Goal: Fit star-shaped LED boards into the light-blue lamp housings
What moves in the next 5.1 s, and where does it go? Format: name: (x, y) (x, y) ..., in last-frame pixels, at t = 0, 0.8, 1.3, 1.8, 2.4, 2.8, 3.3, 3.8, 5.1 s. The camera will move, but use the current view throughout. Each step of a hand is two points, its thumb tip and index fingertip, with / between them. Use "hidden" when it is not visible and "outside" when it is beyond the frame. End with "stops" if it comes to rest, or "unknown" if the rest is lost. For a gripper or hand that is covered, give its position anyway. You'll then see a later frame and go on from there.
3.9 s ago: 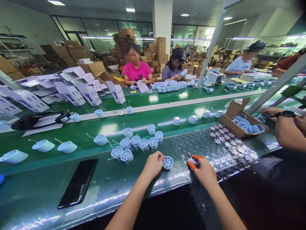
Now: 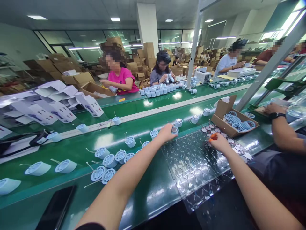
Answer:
light-blue lamp housing: (154, 134) (158, 170) (152, 181) (153, 184) (152, 185) (153, 182) (155, 189) (171, 157) (147, 138)
light-blue lamp housing: (130, 141) (130, 141) (130, 141) (130, 141) (130, 141) (130, 141) (130, 141) (130, 141) (141, 176)
star-shaped LED board: (210, 137) (211, 171) (197, 180) (158, 191) (130, 201) (136, 191) (138, 203) (168, 159) (146, 136)
left hand: (177, 136)/(174, 130) (163, 175)/(159, 167) (148, 172)/(152, 172) (147, 182)/(153, 168) (145, 178)/(152, 178) (151, 181)/(158, 174) (161, 190)/(162, 175) (171, 162)/(171, 150) (138, 176)/(141, 168)
right hand: (209, 140)/(211, 138) (205, 168)/(202, 161) (198, 172)/(200, 163) (171, 186)/(175, 174) (158, 188)/(155, 183) (156, 184)/(154, 181) (156, 194)/(163, 166) (179, 165)/(183, 149) (186, 181)/(184, 172)

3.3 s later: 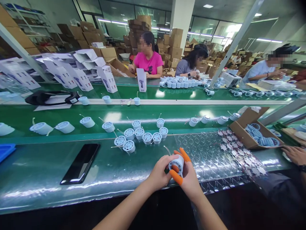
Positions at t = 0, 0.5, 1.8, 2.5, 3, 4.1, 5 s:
light-blue lamp housing: (176, 165) (194, 144) (181, 120) stops
light-blue lamp housing: (160, 123) (160, 123) (157, 153) (162, 159) stops
star-shaped LED board: (175, 168) (197, 144) (181, 118) stops
star-shaped LED board: hidden hidden (195, 166) (187, 162) (163, 158) (163, 155) (162, 157)
left hand: (174, 169)/(178, 158) (187, 150)/(190, 140) (154, 152)/(156, 146) (158, 157)/(164, 148) (154, 153)/(158, 151) (153, 159)/(155, 162) (157, 159)/(163, 153)
right hand: (172, 170)/(180, 151) (195, 154)/(200, 142) (194, 170)/(194, 163) (184, 168)/(186, 157) (166, 163)/(164, 157) (166, 160)/(166, 154) (166, 162)/(164, 157)

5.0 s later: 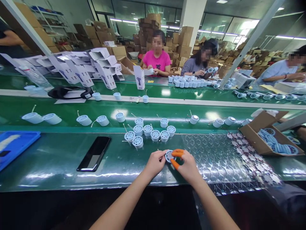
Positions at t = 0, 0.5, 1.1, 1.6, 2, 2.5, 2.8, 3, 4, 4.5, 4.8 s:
light-blue lamp housing: (170, 157) (179, 161) (200, 122) (192, 119) stops
light-blue lamp housing: (164, 122) (164, 122) (164, 122) (178, 121) (178, 151) (166, 163) (167, 161) (170, 161) (167, 162) stops
star-shaped LED board: (170, 155) (178, 163) (200, 120) (193, 117) stops
star-shaped LED board: hidden hidden hidden hidden (231, 134) (195, 157) (193, 158) (192, 158) (168, 160) stops
left hand: (164, 156)/(170, 152) (176, 165)/(181, 154) (194, 127)/(195, 119) (177, 121)/(172, 116) (172, 159)/(176, 146) (161, 153)/(162, 156) (159, 154)/(162, 156) (161, 155)/(164, 156) (161, 163)/(168, 158) (168, 169)/(169, 161) (168, 169)/(168, 165)
right hand: (173, 160)/(171, 155) (176, 163)/(182, 147) (222, 150)/(222, 144) (225, 134)/(228, 134) (230, 136)/(233, 134) (194, 159)/(195, 153) (194, 162)/(193, 155) (195, 162)/(192, 155) (169, 165)/(167, 162) (170, 165)/(167, 161) (168, 166)/(166, 165)

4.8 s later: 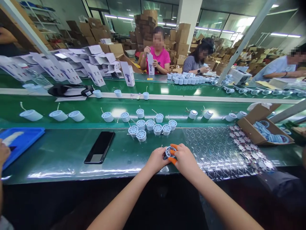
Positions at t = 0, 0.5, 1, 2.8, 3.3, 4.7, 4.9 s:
light-blue lamp housing: (170, 153) (166, 153) (183, 144) (196, 111) stops
light-blue lamp housing: (159, 118) (159, 118) (159, 118) (170, 113) (171, 147) (174, 152) (174, 152)
star-shaped LED board: (171, 152) (167, 152) (181, 147) (197, 109) stops
star-shaped LED board: hidden hidden hidden (236, 127) (193, 147) (175, 150) (175, 150)
left hand: (171, 159)/(170, 155) (173, 160)/(171, 153) (180, 160)/(176, 144) (174, 114)/(171, 107) (173, 150)/(173, 144) (169, 152)/(175, 148) (171, 158)/(176, 149)
right hand: (171, 156)/(170, 155) (174, 153)/(168, 151) (183, 150)/(192, 139) (236, 130)/(237, 129) (191, 150)/(195, 144) (177, 155)/(174, 151) (176, 156)/(174, 153)

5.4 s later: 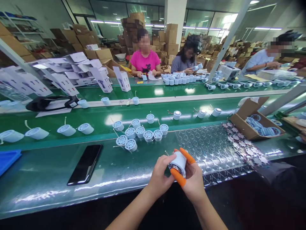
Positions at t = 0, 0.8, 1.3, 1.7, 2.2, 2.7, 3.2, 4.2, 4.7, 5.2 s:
light-blue lamp housing: (178, 164) (167, 114) (187, 113) stops
light-blue lamp housing: (150, 118) (160, 118) (167, 117) (165, 157) (162, 161) (160, 164) (160, 162) (178, 161) (192, 141) (176, 112)
star-shaped LED board: (175, 169) (167, 112) (187, 111) stops
star-shaped LED board: hidden hidden (239, 134) (220, 141) (181, 155) (166, 166) (160, 160) (174, 168) (193, 139) (177, 110)
left hand: (176, 171)/(176, 158) (168, 116)/(167, 112) (165, 124)/(163, 116) (162, 160)/(164, 153) (156, 155)/(159, 155) (159, 159)/(164, 161) (156, 159)/(161, 157) (172, 167)/(171, 155) (184, 151)/(181, 140) (170, 118)/(166, 111)
right hand: (174, 171)/(180, 150) (227, 138)/(227, 140) (234, 138)/(234, 136) (216, 145)/(215, 139) (181, 158)/(183, 149) (169, 169)/(169, 157) (164, 164)/(161, 159) (169, 174)/(178, 150) (218, 155)/(215, 148) (230, 136)/(230, 132)

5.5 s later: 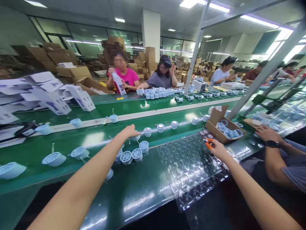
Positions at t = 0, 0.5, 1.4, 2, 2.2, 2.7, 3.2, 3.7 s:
light-blue lamp housing: (136, 136) (136, 183) (138, 189) (133, 192) (134, 192) (136, 189) (136, 189) (151, 188)
star-shaped LED board: (208, 142) (164, 170) (147, 179) (148, 186) (146, 189) (146, 184) (144, 184) (151, 195)
left hand: (141, 133)/(136, 127) (146, 187)/(144, 173) (131, 188)/(139, 185) (135, 188)/(143, 173) (137, 188)/(146, 186) (138, 184)/(143, 178) (144, 194)/(149, 181) (152, 196)/(149, 177)
right hand: (204, 143)/(205, 140) (161, 173)/(166, 166) (147, 186)/(152, 194) (148, 193)/(147, 178) (148, 196)/(143, 184) (148, 188)/(147, 182) (147, 187)/(145, 186) (148, 198)/(156, 173)

